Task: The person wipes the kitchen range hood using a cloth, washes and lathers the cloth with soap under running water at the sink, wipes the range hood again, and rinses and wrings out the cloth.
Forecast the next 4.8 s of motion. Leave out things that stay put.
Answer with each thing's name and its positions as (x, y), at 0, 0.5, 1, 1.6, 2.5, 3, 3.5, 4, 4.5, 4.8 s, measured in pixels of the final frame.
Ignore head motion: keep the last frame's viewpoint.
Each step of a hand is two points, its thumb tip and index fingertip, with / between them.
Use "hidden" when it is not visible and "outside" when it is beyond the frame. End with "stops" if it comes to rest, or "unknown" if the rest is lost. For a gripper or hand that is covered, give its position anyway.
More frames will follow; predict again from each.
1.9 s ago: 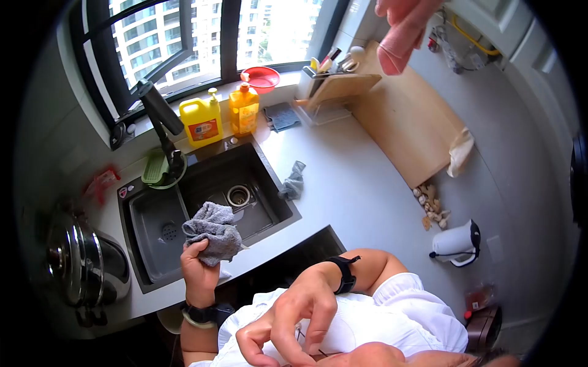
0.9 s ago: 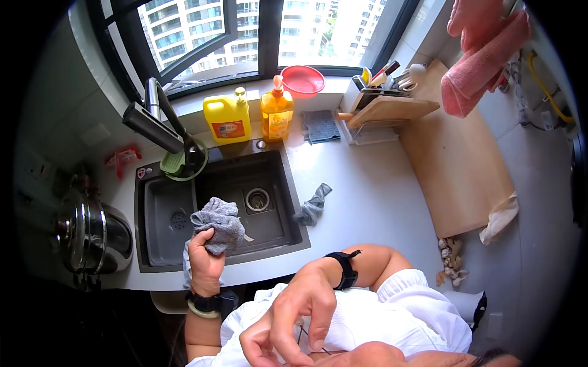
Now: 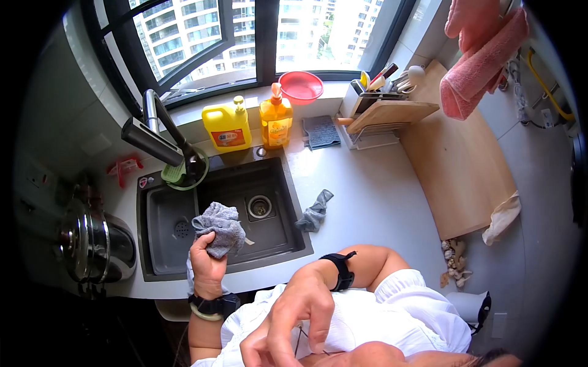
gray terry cleaning cloth: (221, 228) (221, 226) (222, 227) (224, 227) (222, 226) (243, 207) (231, 207) (230, 190) (236, 195) (234, 195)
right hand: (326, 355)/outside (324, 345)/outside (325, 353)/outside (336, 344)/outside (277, 253)/(276, 247) (247, 205)/(237, 206) (235, 201)/(227, 201) (230, 181)/(220, 188) (236, 187)/(230, 190) (230, 189)/(228, 193)

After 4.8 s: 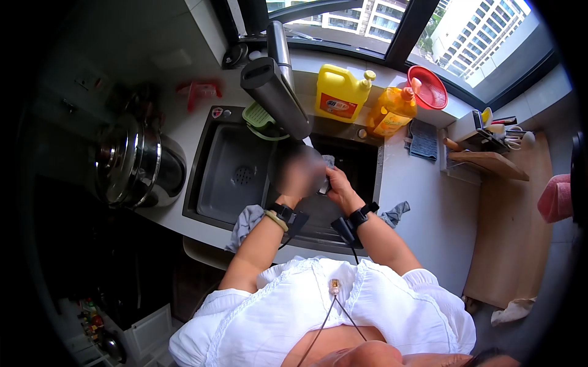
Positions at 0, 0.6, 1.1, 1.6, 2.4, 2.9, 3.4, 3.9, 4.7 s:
gray terry cleaning cloth: (323, 172) (322, 172) (319, 170) (327, 166) (315, 166) (320, 175) (316, 179) (319, 167) (315, 182)
left hand: (318, 165)/(316, 161) (321, 162)/(317, 158) (326, 163)/(323, 155) (329, 179)/(325, 158) (313, 161)/(312, 165) (308, 177)/(304, 167) (299, 155)/(302, 155) (298, 175)/(295, 158) (303, 175)/(302, 176)
right hand: (322, 164)/(317, 165) (320, 167)/(313, 164) (328, 161)/(316, 156) (335, 157)/(322, 155) (315, 163)/(313, 174) (327, 181)/(327, 170) (324, 173)/(320, 170) (350, 148)/(346, 156) (337, 187)/(335, 175)

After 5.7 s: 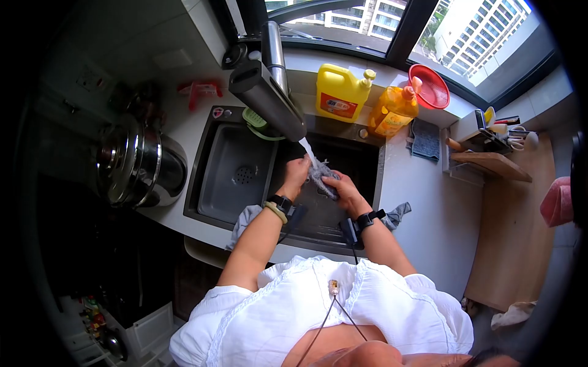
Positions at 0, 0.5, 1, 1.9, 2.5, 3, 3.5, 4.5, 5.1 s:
gray terry cleaning cloth: (322, 177) (325, 176) (322, 177) (323, 173) (325, 173) (319, 167) (323, 178) (364, 154) (373, 123)
left hand: (311, 155)/(314, 163) (313, 163)/(313, 160) (320, 163)/(320, 161) (293, 150)/(302, 162) (320, 165)/(318, 166) (330, 171)/(328, 165) (312, 153)/(312, 152) (341, 155)/(347, 143) (388, 81)/(378, 78)
right hand: (327, 172)/(322, 172) (337, 168)/(331, 164) (327, 168)/(318, 166) (335, 156)/(323, 160) (333, 158)/(325, 156) (322, 158)/(309, 163) (327, 168)/(320, 169) (380, 154)/(365, 141) (388, 122)/(376, 109)

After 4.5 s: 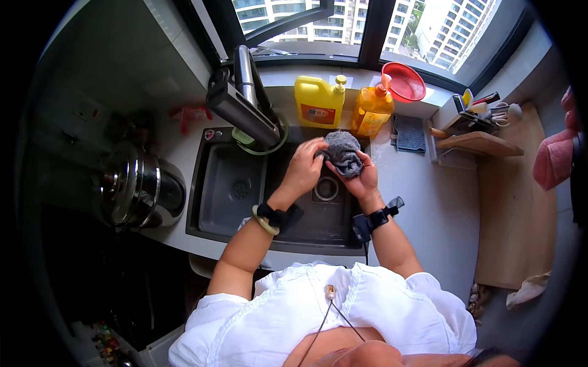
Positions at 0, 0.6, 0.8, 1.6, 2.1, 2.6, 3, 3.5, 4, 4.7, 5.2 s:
gray terry cleaning cloth: (343, 153) (348, 123) (349, 116) (339, 181) (330, 209) (320, 218) (311, 213) (316, 203) (307, 205) (311, 192) (317, 190)
left hand: (321, 157)/(325, 145) (355, 82)/(348, 81) (357, 79)/(348, 84) (318, 158)/(340, 160) (328, 202)/(328, 188) (317, 200)/(318, 188) (292, 186)/(297, 180) (323, 211)/(320, 197) (308, 182)/(302, 169) (282, 176)/(292, 177) (316, 183)/(310, 170)
right hand: (359, 152)/(343, 141) (362, 121)/(350, 110) (360, 112)/(347, 102) (353, 177)/(342, 165) (328, 212)/(327, 197) (321, 208)/(315, 196) (318, 204)/(307, 196) (321, 191)/(309, 189) (311, 197)/(303, 186) (336, 182)/(327, 181) (321, 184)/(309, 177)

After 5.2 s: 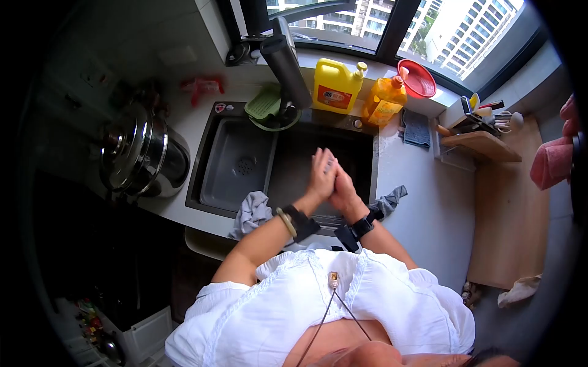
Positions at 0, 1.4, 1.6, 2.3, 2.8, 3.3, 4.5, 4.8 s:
gray terry cleaning cloth: (329, 168) (334, 161) (317, 172) (319, 173) (321, 170) (323, 167) (318, 155) (317, 154)
left hand: (329, 162)/(323, 149) (346, 178)/(340, 155) (319, 152)/(313, 138) (330, 160)/(327, 139) (324, 159)/(323, 161) (313, 137)/(314, 140) (310, 142)/(308, 139) (320, 151)/(315, 150)
right hand: (335, 162)/(323, 154) (339, 159)/(322, 154) (333, 158)/(314, 156) (325, 156)/(307, 154) (325, 152)/(311, 162) (335, 148)/(313, 161) (329, 134)/(312, 146) (317, 148)/(309, 147)

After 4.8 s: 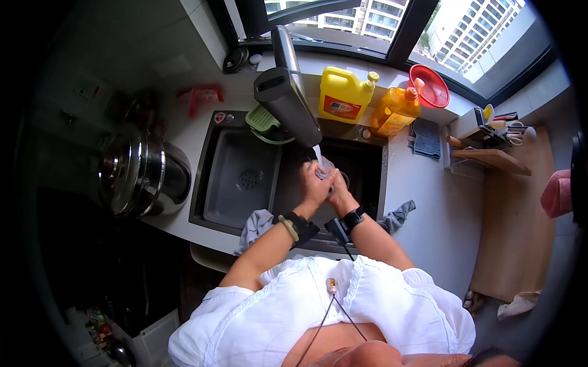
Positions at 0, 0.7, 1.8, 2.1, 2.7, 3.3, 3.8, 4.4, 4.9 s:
left hand: (328, 169)/(322, 168) (326, 165)/(326, 164) (315, 151)/(321, 155) (328, 174)/(321, 160) (309, 157)/(319, 164) (320, 165)/(321, 157) (309, 161)/(302, 146) (310, 170)/(312, 165) (328, 173)/(322, 156)
right hand: (324, 166)/(315, 165) (327, 166)/(314, 167) (336, 163)/(320, 165) (329, 160)/(315, 162) (325, 167)/(322, 172) (331, 171)/(325, 173) (336, 172)/(334, 163) (332, 185)/(332, 174) (329, 162)/(317, 163)

